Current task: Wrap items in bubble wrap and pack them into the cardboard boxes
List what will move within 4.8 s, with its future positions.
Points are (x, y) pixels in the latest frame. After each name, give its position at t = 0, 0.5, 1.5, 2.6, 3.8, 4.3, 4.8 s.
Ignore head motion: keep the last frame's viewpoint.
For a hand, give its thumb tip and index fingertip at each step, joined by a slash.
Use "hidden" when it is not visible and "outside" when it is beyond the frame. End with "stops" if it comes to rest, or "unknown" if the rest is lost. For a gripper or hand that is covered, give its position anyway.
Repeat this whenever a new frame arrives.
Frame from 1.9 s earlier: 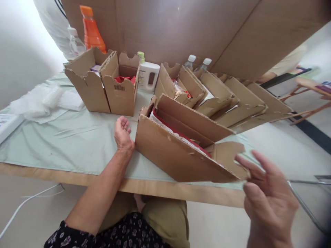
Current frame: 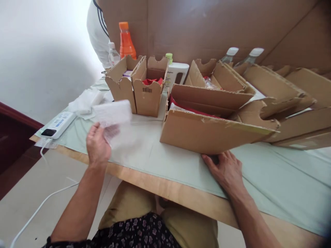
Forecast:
bubble wrap strip: (112, 114) (175, 199) (181, 169) (179, 168) (168, 188) (171, 174) (171, 173)
left hand: (105, 124)/(105, 122) (177, 182)/(180, 182) (173, 180)/(178, 163) (156, 160)/(154, 155) (161, 238)/(175, 197) (159, 187)/(165, 173) (161, 190)/(167, 190)
right hand: (206, 155)/(210, 154) (179, 196)/(182, 175) (189, 174)/(188, 158) (207, 169)/(207, 165) (180, 225)/(172, 213) (180, 220)/(175, 205) (179, 198)/(174, 189)

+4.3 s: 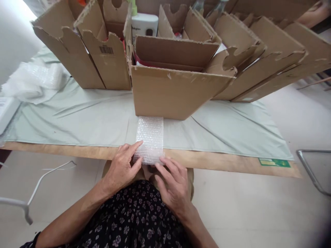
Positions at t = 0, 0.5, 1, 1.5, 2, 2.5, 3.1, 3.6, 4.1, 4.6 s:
cardboard box with white and maroon packet: (175, 77) (175, 77) (175, 77) (175, 77) (175, 77) (175, 77) (175, 77) (177, 77) (173, 74) (173, 63)
bubble wrap strip: (150, 141) (149, 140) (149, 136) (150, 140) (150, 138) (148, 154) (194, 133) hidden (167, 61) (125, 70)
left hand: (140, 154)/(144, 141) (141, 156)/(147, 154) (142, 141)/(145, 137) (143, 154)/(146, 146) (138, 140)/(135, 132) (148, 156)/(150, 149) (156, 103)/(151, 63) (148, 100)/(153, 96) (149, 101)/(152, 99) (142, 97)/(120, 57)
right hand: (160, 173)/(154, 164) (158, 158)/(153, 152) (161, 152)/(158, 144) (159, 151)/(152, 146) (159, 142)/(157, 137) (160, 155)/(155, 152) (204, 144)/(206, 140) (244, 31)/(239, 37) (187, 70)/(180, 76) (220, 48)/(221, 49)

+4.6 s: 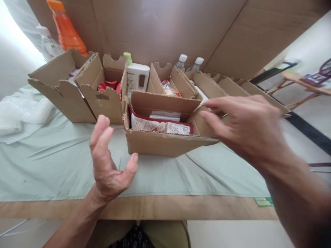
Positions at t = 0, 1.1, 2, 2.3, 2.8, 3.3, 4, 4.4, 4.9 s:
cardboard box with white and maroon packet: (164, 127) (221, 170) (119, 137) (122, 131) (137, 113) (140, 96) (140, 79) stops
cardboard box with red packets: (104, 92) (104, 92) (104, 92) (104, 92) (104, 92) (104, 92) (104, 90) (89, 129) (151, 178)
left hand: (133, 152)/(112, 126) (158, 194)/(137, 148) (129, 194)/(97, 165) (138, 195)/(110, 168) (158, 171)/(141, 144) (154, 139)/(141, 115) (102, 170)/(102, 158) (55, 172)/(55, 155) (110, 201)/(101, 184)
right hand: (202, 111)/(203, 110) (239, 187)/(225, 164) (155, 124)/(159, 105) (152, 125)/(154, 105) (163, 125)/(151, 125) (162, 124)/(151, 127) (109, 98)/(105, 83) (108, 155)/(104, 158) (187, 218)/(189, 184)

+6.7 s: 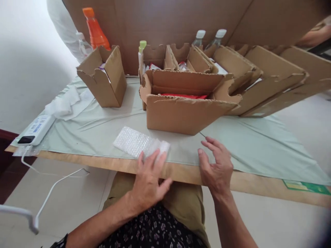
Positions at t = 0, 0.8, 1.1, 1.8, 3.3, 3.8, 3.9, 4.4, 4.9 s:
long bubble wrap strip: (141, 145) (156, 152) (164, 155) (160, 149) (170, 149) (166, 155) (164, 156) (140, 154) (137, 156)
left hand: (166, 174)/(167, 154) (140, 152)/(145, 143) (137, 148)/(139, 141) unknown
right hand: (201, 149)/(201, 141) (193, 157)/(184, 155) (216, 167)/(203, 165) (222, 149)/(219, 149) (221, 152)/(219, 144) (206, 151)/(205, 146) (201, 152)/(201, 146) (164, 182)/(158, 165) (150, 175)/(145, 175)

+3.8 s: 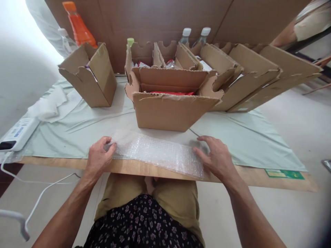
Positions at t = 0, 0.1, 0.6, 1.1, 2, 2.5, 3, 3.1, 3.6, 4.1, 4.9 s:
long bubble wrap strip: (157, 153) (155, 154) (130, 153) (126, 156) (120, 136) (119, 139) (121, 142) (122, 142) (122, 145) (121, 150) (123, 157)
left hand: (115, 143)/(113, 144) (113, 142)/(111, 142) (105, 113)/(107, 108) (111, 165)/(121, 152) (118, 160)/(115, 146) (117, 157)/(120, 151) (116, 161)/(118, 155) (117, 156)/(118, 150) (118, 158)/(119, 152) (119, 158)/(119, 151) (118, 157)/(114, 140)
right hand: (195, 146)/(195, 141) (190, 148)/(191, 142) (155, 179)/(149, 163) (140, 173)/(135, 174) (138, 157)/(130, 156) (136, 155)/(131, 147) (133, 158)/(130, 153) (133, 155)/(130, 148) (133, 158)/(129, 151) (133, 158)/(128, 151) (133, 163)/(133, 146)

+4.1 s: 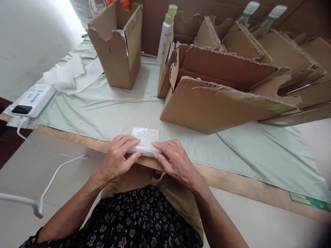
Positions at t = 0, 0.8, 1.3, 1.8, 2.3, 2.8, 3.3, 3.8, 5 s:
cardboard box with red packets: (221, 91) (221, 91) (221, 91) (217, 95) (226, 91) (223, 85) (220, 104) (271, 85) (122, 94)
long bubble wrap strip: (144, 142) (148, 150) (199, 165) (314, 74) (180, 94) (190, 89) stops
left hand: (139, 149)/(141, 142) (142, 150)/(136, 128) (181, 111)/(190, 73) (179, 109)/(184, 105) (182, 112)/(184, 105) (177, 113)/(167, 79) (186, 126)/(180, 103) (200, 130)/(184, 92) (129, 137)/(105, 112)
right hand: (154, 152)/(149, 144) (158, 159)/(158, 140) (207, 171)/(204, 164) (294, 86)/(288, 77) (185, 92)/(181, 96) (275, 73)/(269, 59) (239, 132)/(238, 125) (270, 133)/(276, 120) (155, 77)/(164, 68)

